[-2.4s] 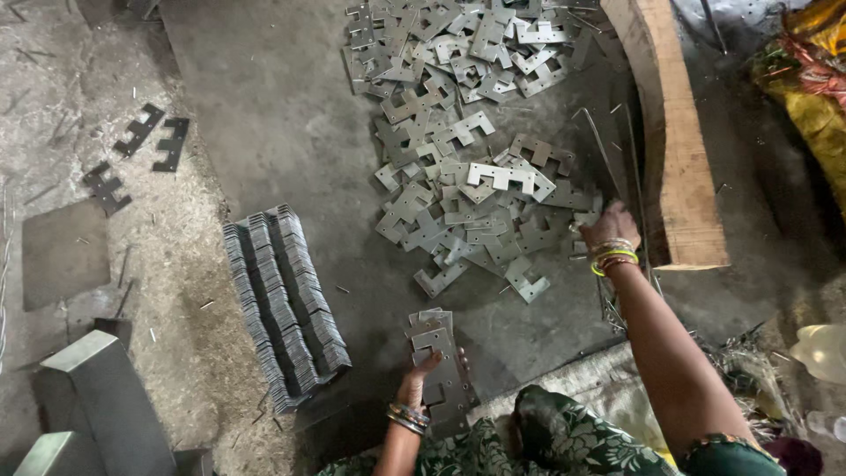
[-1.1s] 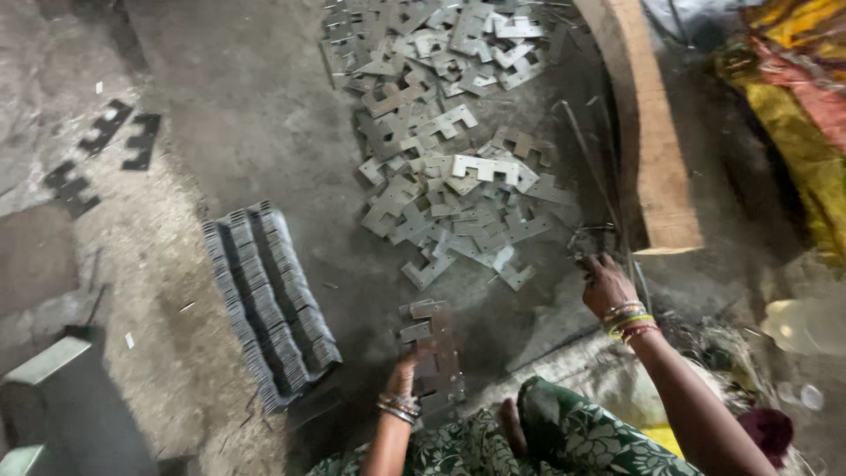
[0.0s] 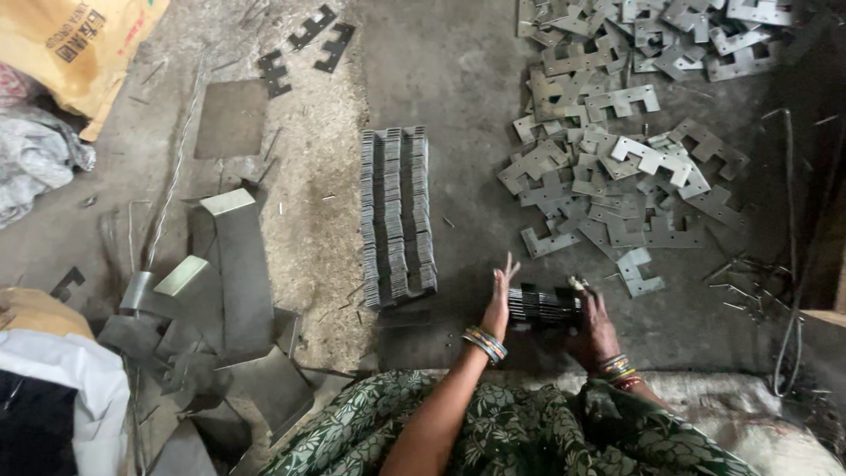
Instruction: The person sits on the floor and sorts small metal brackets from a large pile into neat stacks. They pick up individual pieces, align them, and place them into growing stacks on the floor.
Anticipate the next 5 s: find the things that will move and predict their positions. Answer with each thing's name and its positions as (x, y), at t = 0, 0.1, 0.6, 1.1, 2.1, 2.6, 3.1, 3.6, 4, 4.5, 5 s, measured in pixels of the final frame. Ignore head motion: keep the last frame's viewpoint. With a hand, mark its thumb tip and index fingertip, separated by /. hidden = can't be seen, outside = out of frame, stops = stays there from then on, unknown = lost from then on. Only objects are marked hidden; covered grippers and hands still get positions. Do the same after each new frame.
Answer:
thick stack of notched metal brackets: (542, 307) (548, 305) (550, 308) (548, 304) (548, 302) (547, 297) (543, 295) (502, 296) (409, 305) (414, 304) (413, 294)
left hand: (484, 273)/(506, 259) (489, 266)/(506, 247) (517, 284)/(518, 262) (568, 313)/(564, 310) (400, 269)/(395, 244) (394, 308)/(367, 268) (415, 308)/(381, 270) (410, 308)/(377, 265) (384, 300)/(374, 285) (411, 311)/(376, 294) (399, 291)/(376, 275)
right hand: (561, 329)/(574, 284) (564, 323)/(578, 284) (565, 324)/(581, 283) (569, 324)/(576, 290) (570, 319)/(580, 286) (564, 309)/(571, 289) (555, 307)/(564, 286) (507, 322)/(513, 285) (429, 324)/(426, 269) (432, 300)/(420, 288) (425, 305)/(422, 277)

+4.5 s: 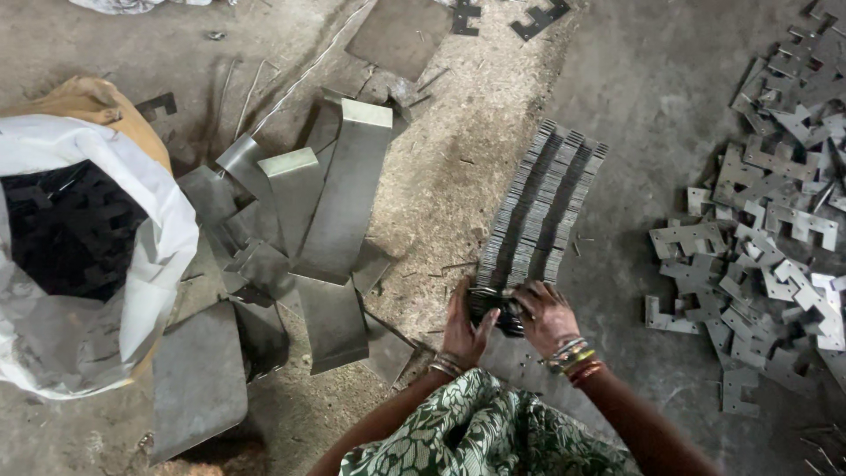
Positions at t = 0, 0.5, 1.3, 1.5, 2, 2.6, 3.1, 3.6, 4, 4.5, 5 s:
thin bunch of notched metal brackets: hidden hidden (641, 304) (607, 321) (569, 313) (543, 305) (544, 289) (525, 301) (536, 312) (550, 330) (566, 336)
left hand: (495, 313)/(463, 278) (494, 288)/(472, 260) (484, 312)/(469, 276) (488, 304)/(469, 267) (481, 283)/(469, 260) (473, 296)/(466, 270) (485, 270)/(474, 246) (482, 293)/(472, 263) (477, 293)/(471, 264) (474, 281)/(473, 262) (471, 285)/(474, 261)
right hand: (515, 312)/(509, 295) (501, 312)/(513, 285) (621, 327)/(621, 307) (604, 323)/(607, 313) (561, 334)/(572, 317) (530, 328)/(547, 313) (531, 320)/(562, 295) (526, 336)/(547, 314) (541, 337)/(548, 321) (556, 329)/(560, 322) (549, 332)/(552, 327)

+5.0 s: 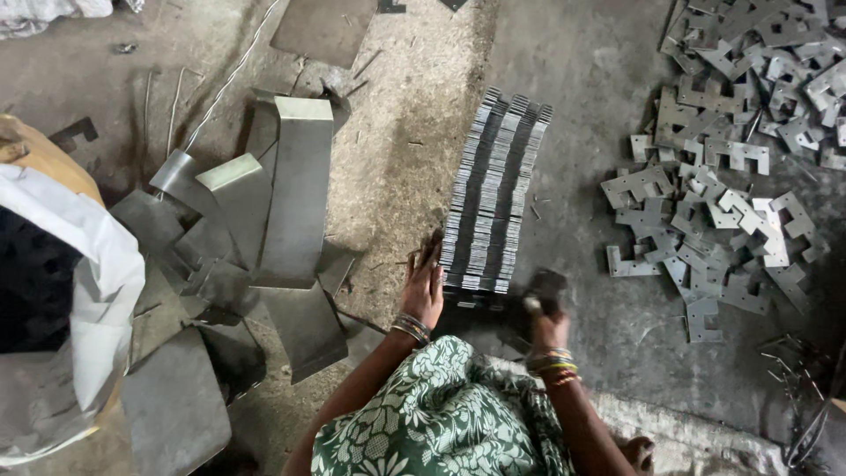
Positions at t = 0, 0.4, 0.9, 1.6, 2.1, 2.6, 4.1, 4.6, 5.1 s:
thin bunch of notched metal brackets: (541, 299) (524, 298) (559, 282) (577, 279) (566, 277) (564, 278) (559, 280) (478, 237) (503, 107)
long metal sheet with bent lip: (296, 189) (296, 189) (296, 189) (296, 189) (296, 189) (296, 189) (472, 174) (481, 206) (479, 225)
left hand: (440, 267)/(439, 242) (436, 267)/(438, 242) (434, 267)/(436, 246) (435, 268)/(435, 247) (437, 267)/(437, 246) (413, 269)/(408, 250) (463, 283)/(471, 278) (469, 318)/(480, 305) (483, 310)/(488, 296)
right hand: (524, 299)/(527, 293) (523, 302)/(536, 287) (565, 300)/(577, 285) (578, 298)/(584, 277) (575, 295)/(580, 280) (570, 297)/(578, 279) (562, 295)/(572, 283) (519, 258)/(506, 243) (518, 136)/(535, 98)

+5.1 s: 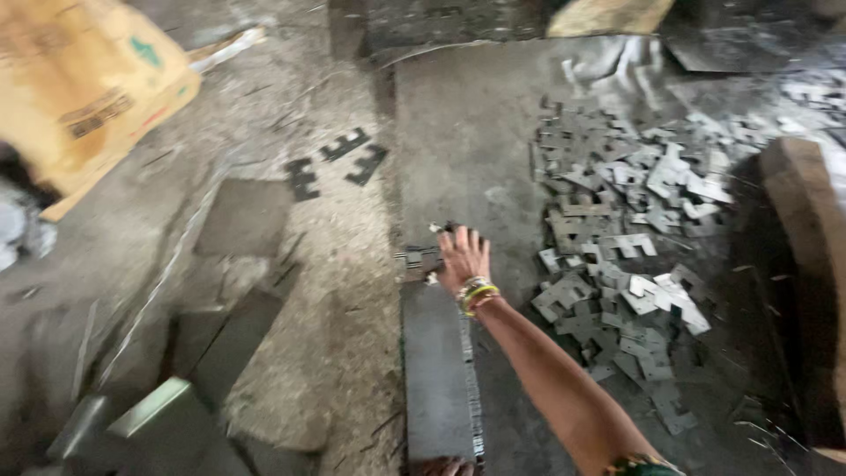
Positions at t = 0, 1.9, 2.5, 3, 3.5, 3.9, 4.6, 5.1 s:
long metal sheet with bent lip: (436, 364) hidden hidden (394, 344) stops
two-pronged wire hook: hidden (757, 177) (757, 156) (692, 243) (703, 383) (772, 244) (687, 419) (780, 382)
pile of loose metal brackets: (628, 245) (628, 245) (628, 245) (609, 244) (613, 254) (607, 256) (618, 262) (627, 266)
left hand: (468, 461)/(468, 442) (532, 357)/(506, 322) unknown
right hand: (447, 275)/(451, 241) (735, 231)/(751, 236) (731, 168)/(731, 171) (663, 292)/(678, 277) (679, 457)/(711, 433) (747, 303)/(764, 295) (649, 470)/(681, 446) (727, 458)/(746, 443)

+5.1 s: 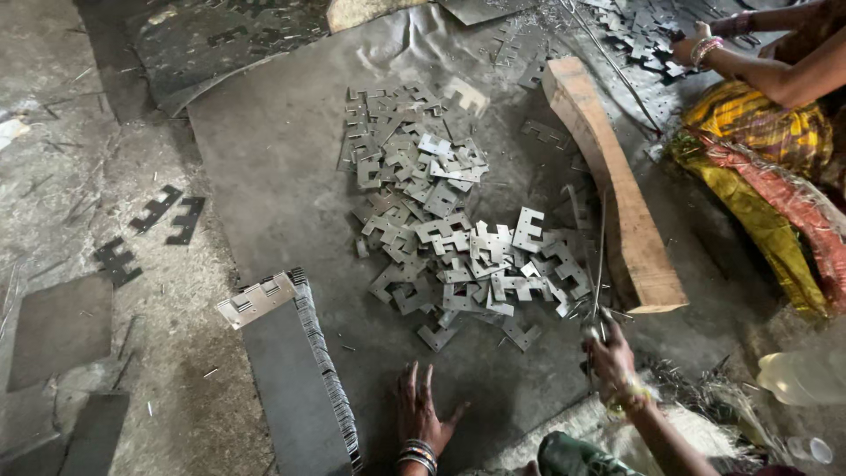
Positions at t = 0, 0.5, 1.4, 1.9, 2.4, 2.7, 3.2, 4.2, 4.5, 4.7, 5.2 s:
two-pronged wire hook: (595, 271) (564, 357) (476, 204) (519, 319) (603, 264) (594, 266) stops
pile of loose metal brackets: (449, 225) (444, 229) (438, 234) (450, 245) stops
handful of notched metal brackets: hidden hidden hidden hidden hidden hidden (477, 383) (478, 378) (475, 370) stops
left hand: (466, 403)/(426, 363) (466, 406)/(422, 368) (489, 426)/(449, 385) (515, 415)/(477, 372) (486, 405)/(463, 381) (502, 402)/(495, 395) (463, 361)/(468, 367) (470, 374)/(468, 362) (455, 356)/(455, 350) (463, 364)/(453, 352) (458, 361)/(462, 354)
right hand: (582, 350)/(596, 329) (576, 443)/(586, 414) (488, 265)/(495, 246) (547, 410)/(552, 380) (615, 349)/(623, 327) (583, 343)/(589, 315) (545, 307)/(528, 285) (535, 278)/(524, 264) (529, 289)/(516, 269) (538, 293)/(524, 270) (531, 303)/(518, 287)

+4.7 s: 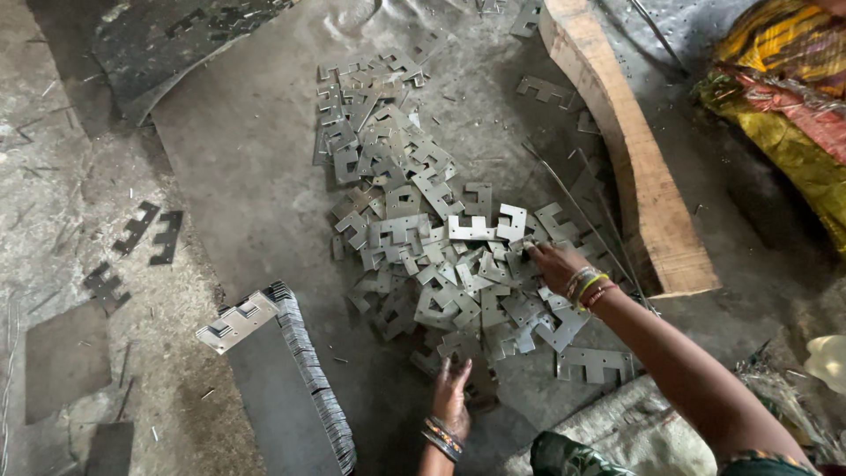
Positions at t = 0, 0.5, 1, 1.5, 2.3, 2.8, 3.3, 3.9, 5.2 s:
handful of notched metal brackets: (469, 368) (474, 371) (470, 374) (460, 373) (462, 384) (468, 373) (460, 370) (472, 377) (474, 379)
left hand: (466, 362)/(458, 346) (461, 359)/(466, 349) (468, 365)/(461, 353) (462, 368)/(455, 357) (448, 369)/(461, 366) (440, 356)/(462, 353) (447, 370)/(454, 360) (452, 362)/(474, 362) (441, 368)/(472, 361)
right hand: (545, 278)/(527, 253) (536, 291)/(521, 274) (532, 276)/(540, 257) (515, 290)/(515, 273) (552, 289)/(559, 282) (537, 302)/(530, 285) (564, 245)/(574, 232) (577, 336)/(546, 311) (565, 303)/(578, 280)

